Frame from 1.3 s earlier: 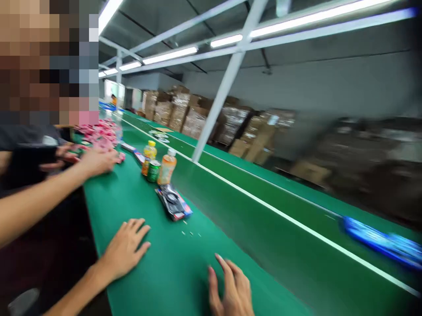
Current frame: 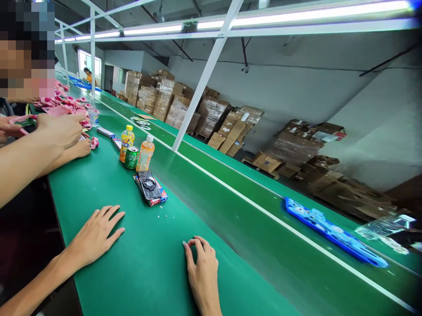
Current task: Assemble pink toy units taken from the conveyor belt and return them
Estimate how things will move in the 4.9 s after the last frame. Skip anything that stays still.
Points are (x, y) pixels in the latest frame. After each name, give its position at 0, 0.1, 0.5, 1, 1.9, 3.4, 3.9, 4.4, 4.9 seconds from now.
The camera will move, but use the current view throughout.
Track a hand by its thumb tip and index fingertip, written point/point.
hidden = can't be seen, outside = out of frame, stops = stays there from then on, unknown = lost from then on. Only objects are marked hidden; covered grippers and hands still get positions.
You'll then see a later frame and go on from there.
pink toy camera with open shell: hidden hidden hidden hidden hidden (106, 166) (111, 169) (119, 178) (172, 313)
yellow adhesive backing paper: hidden hidden hidden hidden hidden (92, 159) (102, 181) (117, 213) (141, 263)
left hand: (123, 228)/(125, 214) (123, 227)/(125, 214) (123, 226)/(125, 213) (122, 226)/(126, 213) (123, 226)/(126, 212) (122, 228)/(128, 212) (116, 170)/(113, 158) (126, 186)/(125, 173) (166, 308)/(172, 266)
right hand: (186, 242)/(185, 246) (185, 244)/(184, 249) (165, 208)/(169, 214) (189, 202)/(185, 215) (187, 236)/(198, 253) unknown

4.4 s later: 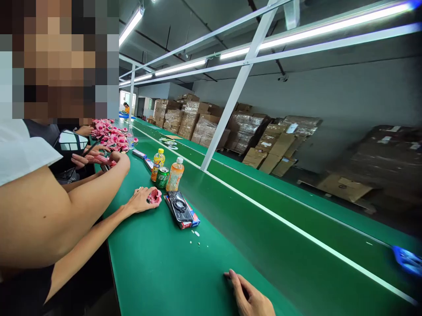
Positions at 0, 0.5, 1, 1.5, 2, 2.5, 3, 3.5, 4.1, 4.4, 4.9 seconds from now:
pink toy camera with open shell: (153, 197) outside outside outside outside outside outside outside outside outside outside
yellow adhesive backing paper: (154, 231) (178, 289) (180, 296) (182, 303) (178, 292) outside hidden hidden hidden hidden hidden
left hand: (158, 205)/(157, 192) outside/(211, 304) (188, 310)/(181, 306) (192, 305)/(192, 307) (190, 304)/(190, 301) (184, 286)/(185, 270) outside outside outside outside outside
right hand: (229, 270)/(224, 278) outside (186, 301)/(184, 291) (194, 297)/(189, 297) (192, 308)/(183, 308) outside unknown

